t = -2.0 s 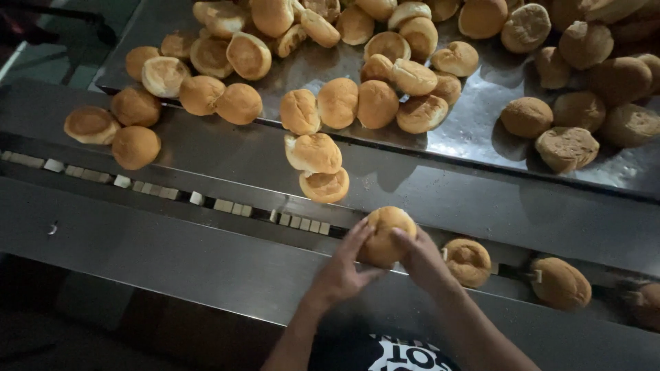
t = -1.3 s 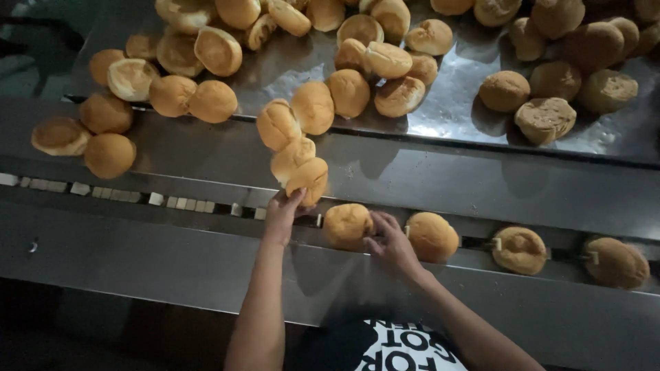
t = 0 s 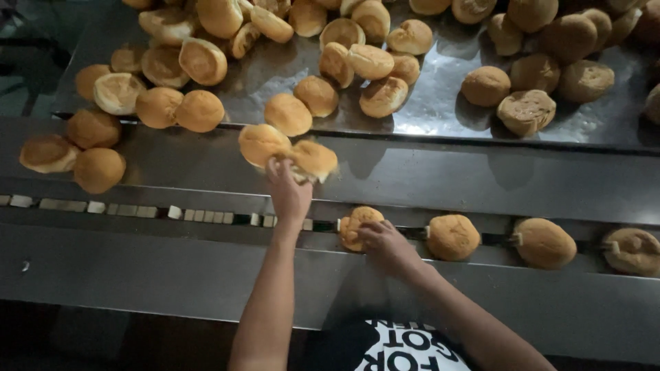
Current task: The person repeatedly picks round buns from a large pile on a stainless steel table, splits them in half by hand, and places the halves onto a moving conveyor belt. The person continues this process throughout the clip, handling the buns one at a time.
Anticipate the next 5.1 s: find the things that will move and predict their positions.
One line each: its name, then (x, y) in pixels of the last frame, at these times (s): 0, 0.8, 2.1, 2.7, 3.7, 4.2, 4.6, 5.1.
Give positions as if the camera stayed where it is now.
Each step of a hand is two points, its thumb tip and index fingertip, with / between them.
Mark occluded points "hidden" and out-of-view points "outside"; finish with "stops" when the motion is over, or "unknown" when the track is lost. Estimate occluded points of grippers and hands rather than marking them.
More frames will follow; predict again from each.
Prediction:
creased golden bun: (361, 228) (431, 238) (431, 238) (431, 238) (431, 238) hidden hidden hidden
golden bun with pale edge: (311, 161) (398, 173) outside outside outside outside hidden hidden
crumpled bun: (263, 145) (314, 189) (392, 208) (447, 84) stops
creased golden bun: (288, 114) (288, 114) (288, 114) (386, 189) outside stops
round golden bun: (316, 96) (316, 96) (339, 150) (362, 172) outside stops
round golden bun: hidden (351, 113) (351, 113) (351, 113) (412, 110) (424, 191) (447, 212) (436, 225)
smooth golden bun: hidden hidden (342, 97) (342, 97) (342, 97) (379, 172) (407, 201) (467, 184)
rough-bottomed bun: (526, 112) (526, 112) (526, 112) (526, 112) (548, 102) (600, 221) (630, 237) outside
left hand: (309, 180)/(291, 163) (310, 205)/(306, 178) (335, 156)/(315, 154) (340, 169)/(349, 175) (360, 162)/(341, 123) (344, 232)/(348, 214) (362, 247)/(374, 232) (391, 247)/(391, 233)
right hand: (367, 250)/(352, 236) (402, 172)/(402, 162) (398, 199)/(395, 202) (370, 202)/(377, 162) (513, 135)/(538, 96) (612, 228)/(598, 222) (648, 228)/(658, 224) (452, 197)/(460, 167)

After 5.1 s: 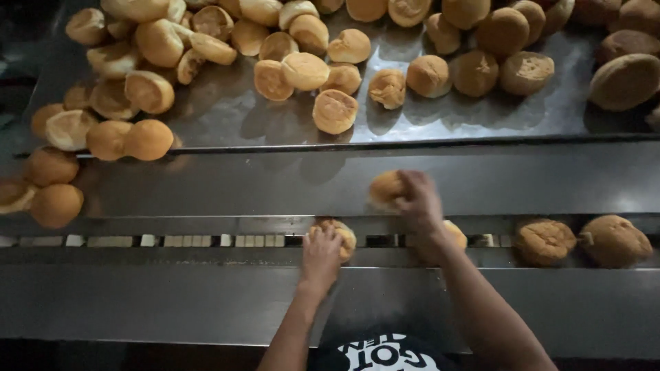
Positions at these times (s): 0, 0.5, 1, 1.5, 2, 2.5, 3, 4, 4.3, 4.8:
round golden bun: (332, 240) (381, 213) (381, 213) (381, 213) (381, 213) (381, 213) (381, 213) hidden hidden hidden
smooth golden bun: (390, 191) (306, 235) (314, 218) (377, 175) (377, 175) (377, 175) (377, 175) (377, 175) hidden hidden
cracked golden bun: (335, 111) (335, 111) (335, 111) (325, 115) (271, 221) (301, 240) (339, 244) stops
round golden bun: (428, 76) (428, 76) (428, 76) (428, 76) (420, 115) (354, 236) (354, 232) (628, 273) stops
round golden bun: (474, 73) (474, 73) (474, 73) (469, 68) (464, 118) (394, 230) (417, 240) (417, 240) hidden hidden
flat-bottomed golden bun: (272, 79) (272, 79) (272, 79) (272, 79) (272, 79) (272, 79) (272, 79) (272, 79) (272, 79) (253, 137)
pale-rimmed bun: (305, 70) (305, 70) (305, 70) (305, 70) (305, 70) (305, 70) (305, 70) (305, 70) (305, 70) (291, 124)
smooth golden bun: hidden hidden hidden hidden hidden hidden (308, 32) (308, 32) (308, 32) (293, 88)
golden bun with pale edge: hidden hidden hidden hidden hidden hidden hidden (296, 9) (296, 9) (289, 71)
left hand: (341, 256)/(340, 242) (269, 244)/(268, 235) (344, 154)/(332, 124) (328, 128)/(317, 107) (257, 225)/(260, 223) (286, 246)/(281, 234) (310, 255)/(305, 241) (253, 60)/(240, 45) outside (299, 51)/(292, 48)
right hand: (394, 201)/(399, 171) (315, 252)/(313, 215) (325, 256)/(332, 217) (453, 96)/(470, 56) (429, 136)/(440, 119) (368, 259)/(378, 238) (374, 252)/(387, 232) (418, 156)/(424, 139) (518, 2)/(519, 1) (354, 11)/(358, 2)

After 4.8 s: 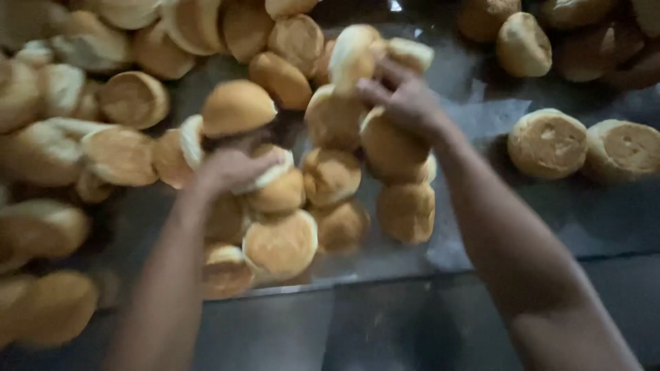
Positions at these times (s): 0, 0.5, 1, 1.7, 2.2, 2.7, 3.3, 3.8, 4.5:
crumpled bun: (406, 211) outside (539, 291) (630, 244) stops
flat-bottomed golden bun: (225, 272) outside outside outside outside outside outside outside hidden
pale-rimmed bun: (279, 244) (137, 361) stops
round golden bun: (338, 226) (338, 226) (338, 226) (335, 359) outside outside outside outside hidden
dimpled golden bun: (331, 175) (331, 175) (331, 175) (331, 175) (331, 175) (331, 175) (331, 175) (331, 175) (300, 339)
round golden bun: (395, 144) (410, 306) (410, 306) outside hidden hidden hidden hidden hidden
smooth golden bun: (275, 191) (253, 315) (253, 315) (253, 315) (253, 315) (253, 315) (253, 315) (253, 315) outside
golden bun with pale edge: (266, 165) (208, 309) stops
flat-bottomed golden bun: (335, 116) (297, 224) stops
rough-bottomed bun: (407, 55) (363, 200) stops
pale-rimmed bun: (356, 59) (295, 178) stops
left hand: (281, 155)/(267, 135) outside outside outside outside outside outside outside outside
right hand: (361, 84)/(363, 60) outside outside outside outside outside outside outside outside/(310, 330)

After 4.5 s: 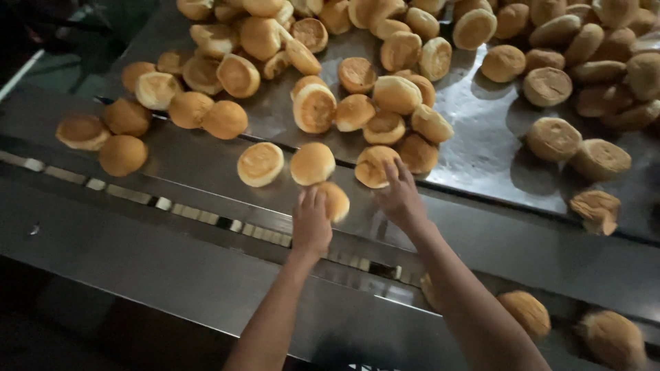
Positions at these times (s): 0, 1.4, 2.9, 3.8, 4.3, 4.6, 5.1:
pale-rimmed bun: (260, 164) (260, 164) (257, 226) (382, 271) stops
smooth golden bun: (329, 202) (377, 220) stops
golden bun with pale edge: (311, 164) (307, 210) (451, 279) stops
round brown bun: (418, 155) (415, 154) (397, 273) hidden hidden hidden hidden
flat-bottomed golden bun: (384, 128) (384, 128) (373, 126) (254, 211) (509, 250) stops
smooth golden bun: (225, 120) (225, 120) (225, 120) (225, 120) (228, 113) (276, 141) (319, 162)
round golden bun: (190, 109) (190, 109) (190, 109) (190, 109) (190, 109) (260, 132) (355, 196)
left hand: (324, 216)/(323, 194) (309, 231)/(310, 205) (235, 226)/(238, 218) (239, 181)/(235, 165) (233, 129)/(228, 107) (267, 140)/(268, 133) (294, 150)/(332, 166)
right hand: (376, 197)/(386, 159) (406, 174)/(428, 144) (375, 156)/(375, 120) (279, 232)/(282, 219) (312, 239)/(316, 221) (379, 215)/(395, 200) (363, 197)/(376, 188)

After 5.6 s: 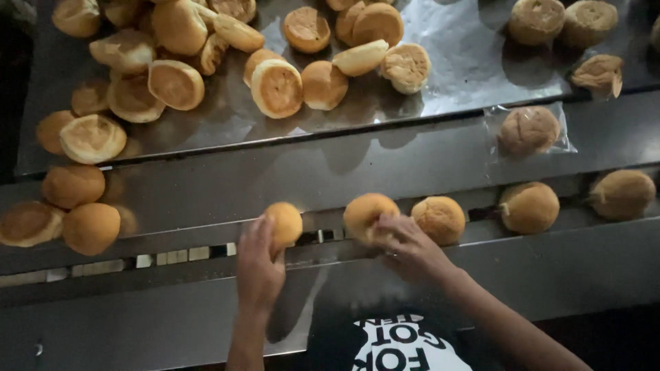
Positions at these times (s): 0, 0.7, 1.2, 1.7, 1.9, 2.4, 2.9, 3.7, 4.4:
rough-bottomed bun: (405, 68) (405, 68) (401, 68) (356, 154) (349, 214) (379, 231) (426, 223) stops
pale-rimmed bun: (360, 58) (360, 58) (360, 58) (360, 58) (360, 58) (360, 58) (364, 72) (361, 220) (396, 230)
round golden bun: (324, 85) (324, 85) (324, 85) (324, 85) (324, 85) (324, 85) (324, 85) (329, 86) (331, 234)
pale-rimmed bun: (276, 89) (276, 89) (276, 89) (268, 81) (256, 90) (303, 225) (343, 234) outside outside
smooth golden bun: (280, 224) (357, 236) (391, 179) stops
round golden bun: (370, 217) (433, 224) (483, 159) stops
left hand: (283, 250)/(271, 213) (355, 270)/(352, 235) (355, 214)/(350, 195) (290, 120)/(274, 82) (272, 115)/(251, 95) (281, 233)/(273, 217) (338, 240)/(334, 220) (328, 117)/(322, 93) (309, 268)/(314, 249)
right hand: (383, 255)/(368, 243) (411, 238)/(411, 220) (398, 101)/(410, 57) (359, 160)/(357, 146) (355, 214)/(350, 209) (391, 225)/(401, 216) (376, 124)/(357, 108) (365, 230)/(362, 219) (405, 228)/(404, 214)

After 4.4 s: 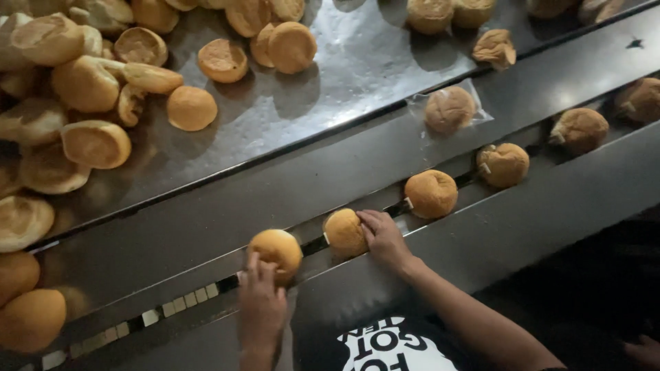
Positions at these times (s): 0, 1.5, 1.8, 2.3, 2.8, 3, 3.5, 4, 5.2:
pale-rimmed bun: (346, 232) (530, 119) (530, 119) hidden hidden hidden hidden hidden hidden
round golden bun: (274, 256) (544, 73) (544, 73) (544, 73) (544, 73) (544, 73) (544, 73) (544, 73) hidden
bun in clear plastic wrapper: (449, 109) (428, 113) (487, 61) (466, 53) (466, 53) (466, 53) hidden hidden hidden
flat-bottomed golden bun: (222, 60) (222, 60) (222, 60) (222, 60) (222, 60) (222, 60) (327, 191) (349, 202) (316, 241)
round brown bun: (291, 46) (291, 46) (291, 46) (291, 46) (291, 46) (333, 118) (418, 163) (440, 187) (552, 144)
dented brown bun: hidden hidden hidden (262, 36) (262, 36) (308, 120) (372, 145) (372, 145) (381, 215)
flat-bottomed golden bun: (245, 9) (245, 9) (245, 9) (245, 9) (263, 83) (311, 153) stops
pale-rimmed bun: hidden hidden hidden hidden (226, 27) (254, 73) (290, 91) stops
creased golden bun: hidden hidden hidden hidden (116, 65) (169, 101) (206, 133) stops
left hand: (277, 292)/(277, 271) (352, 238)/(340, 223) (334, 189)/(326, 174) (154, 44)/(114, 16) (173, 76)/(153, 64) (221, 132)/(207, 109) (348, 191)/(316, 166) (353, 210)/(341, 195) (340, 262)/(333, 253)
right hand: (361, 226)/(358, 213) (457, 99)/(469, 83) (521, 62)/(533, 65) (312, 8)/outside (221, 29)/(215, 9) (245, 74)/(234, 56) (411, 154)/(419, 131) (428, 166)/(437, 143) (381, 211)/(363, 189)

